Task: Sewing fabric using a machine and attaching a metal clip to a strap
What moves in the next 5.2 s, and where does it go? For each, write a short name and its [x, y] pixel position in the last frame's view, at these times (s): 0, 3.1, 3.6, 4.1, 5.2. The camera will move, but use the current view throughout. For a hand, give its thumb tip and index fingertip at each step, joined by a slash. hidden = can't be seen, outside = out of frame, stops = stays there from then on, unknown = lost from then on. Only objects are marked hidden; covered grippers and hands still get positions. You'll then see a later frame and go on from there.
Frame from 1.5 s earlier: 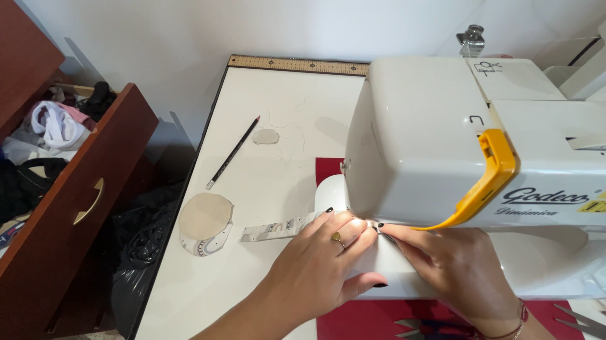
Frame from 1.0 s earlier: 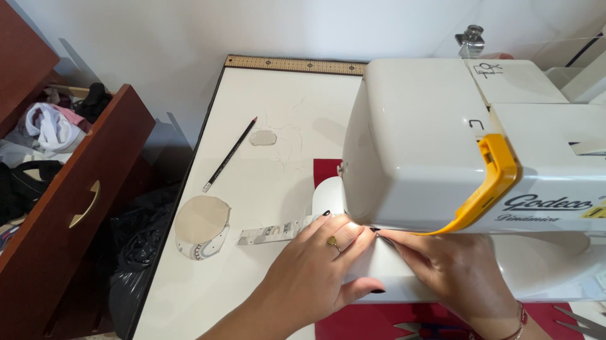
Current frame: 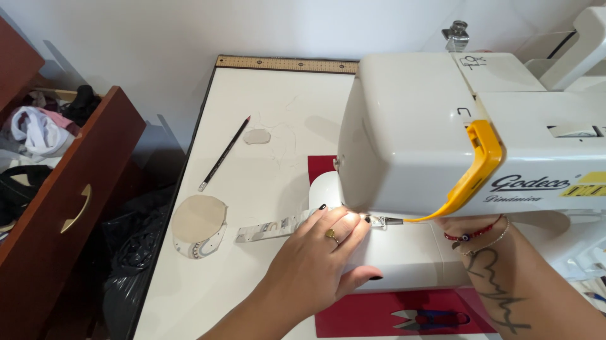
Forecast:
patterned fabric strap with metal clip: [289, 225] [283, 239] [283, 241] [288, 237] [297, 226]

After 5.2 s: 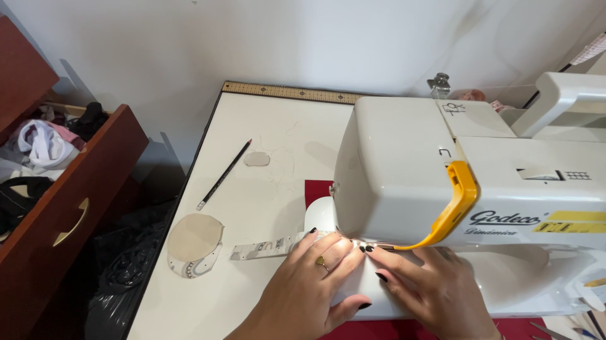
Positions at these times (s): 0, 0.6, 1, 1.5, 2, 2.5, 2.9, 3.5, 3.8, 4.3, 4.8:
right hand: [387, 275]/[376, 252] [388, 274]/[376, 253] [387, 274]/[373, 251] [388, 272]/[374, 253] [389, 271]/[375, 252] [390, 272]/[378, 254] [399, 266]/[393, 256] [404, 254]/[396, 242] [402, 251]/[396, 240] [405, 250]/[400, 244] [407, 250]/[403, 247]

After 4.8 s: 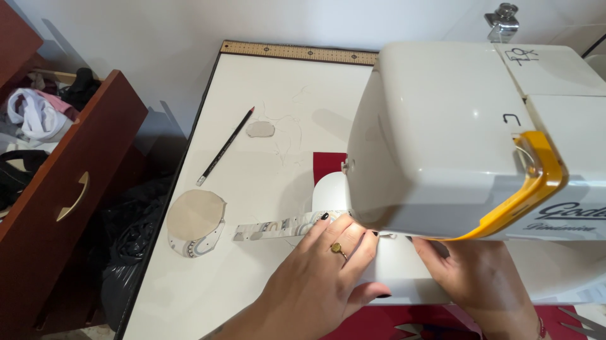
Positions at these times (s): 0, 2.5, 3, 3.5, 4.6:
left hand: [390, 287]/[372, 238] [397, 281]/[369, 249] [398, 290]/[376, 241] [402, 291]/[378, 238] [409, 286]/[378, 231]

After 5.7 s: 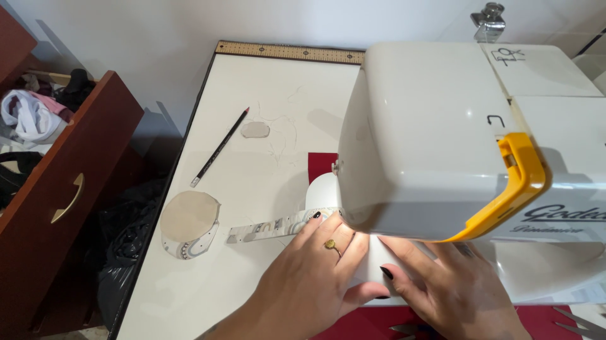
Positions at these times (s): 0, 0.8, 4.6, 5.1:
patterned fabric strap with metal clip: [289, 225] [291, 225] [297, 199] [294, 193]
left hand: [389, 288]/[362, 242] [389, 298]/[354, 251] [363, 288]/[340, 253] [363, 278]/[325, 249]
right hand: [397, 264]/[386, 236] [399, 267]/[396, 245] unknown

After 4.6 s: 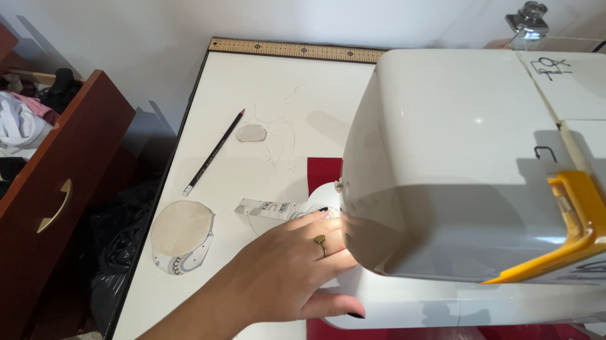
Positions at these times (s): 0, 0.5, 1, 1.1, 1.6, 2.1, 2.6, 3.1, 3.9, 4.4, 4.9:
patterned fabric strap with metal clip: [292, 211] [288, 204] [246, 211] [240, 211] [246, 204] [240, 205] [308, 225] [292, 307] [376, 335] outside [414, 288]
left hand: [363, 310]/[337, 270] [362, 299]/[322, 265] [327, 215]/[313, 222] [320, 199]/[331, 209] [328, 200]/[338, 201] [338, 198]/[336, 204] [313, 197]/[319, 205] [289, 280]/[299, 257] [329, 321]/[334, 299] outside/[393, 313] [343, 281]/[356, 290]

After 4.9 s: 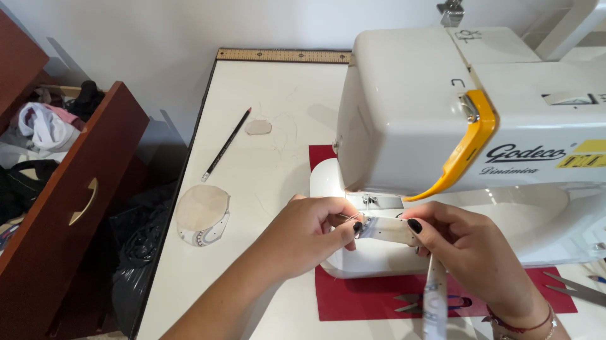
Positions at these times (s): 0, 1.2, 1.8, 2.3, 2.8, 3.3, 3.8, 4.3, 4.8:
patterned fabric strap with metal clip: [409, 233] [403, 235] [402, 236] [403, 236] [402, 236] [418, 251] [418, 251] [406, 252] [400, 246]
left hand: [350, 227]/[361, 236] [346, 230]/[356, 234] [344, 226]/[342, 239] [345, 224]/[363, 224] [342, 221]/[353, 224] [341, 223]/[344, 231] [340, 225]/[343, 236] [327, 221]/[334, 224] outside
right hand: [416, 226]/[403, 224] [418, 229]/[401, 227] [419, 231]/[400, 229] [413, 229]/[401, 228] [413, 226]/[398, 231] [419, 238]/[407, 243] [415, 234]/[406, 242] [415, 239]/[399, 245] [408, 235]/[399, 244]

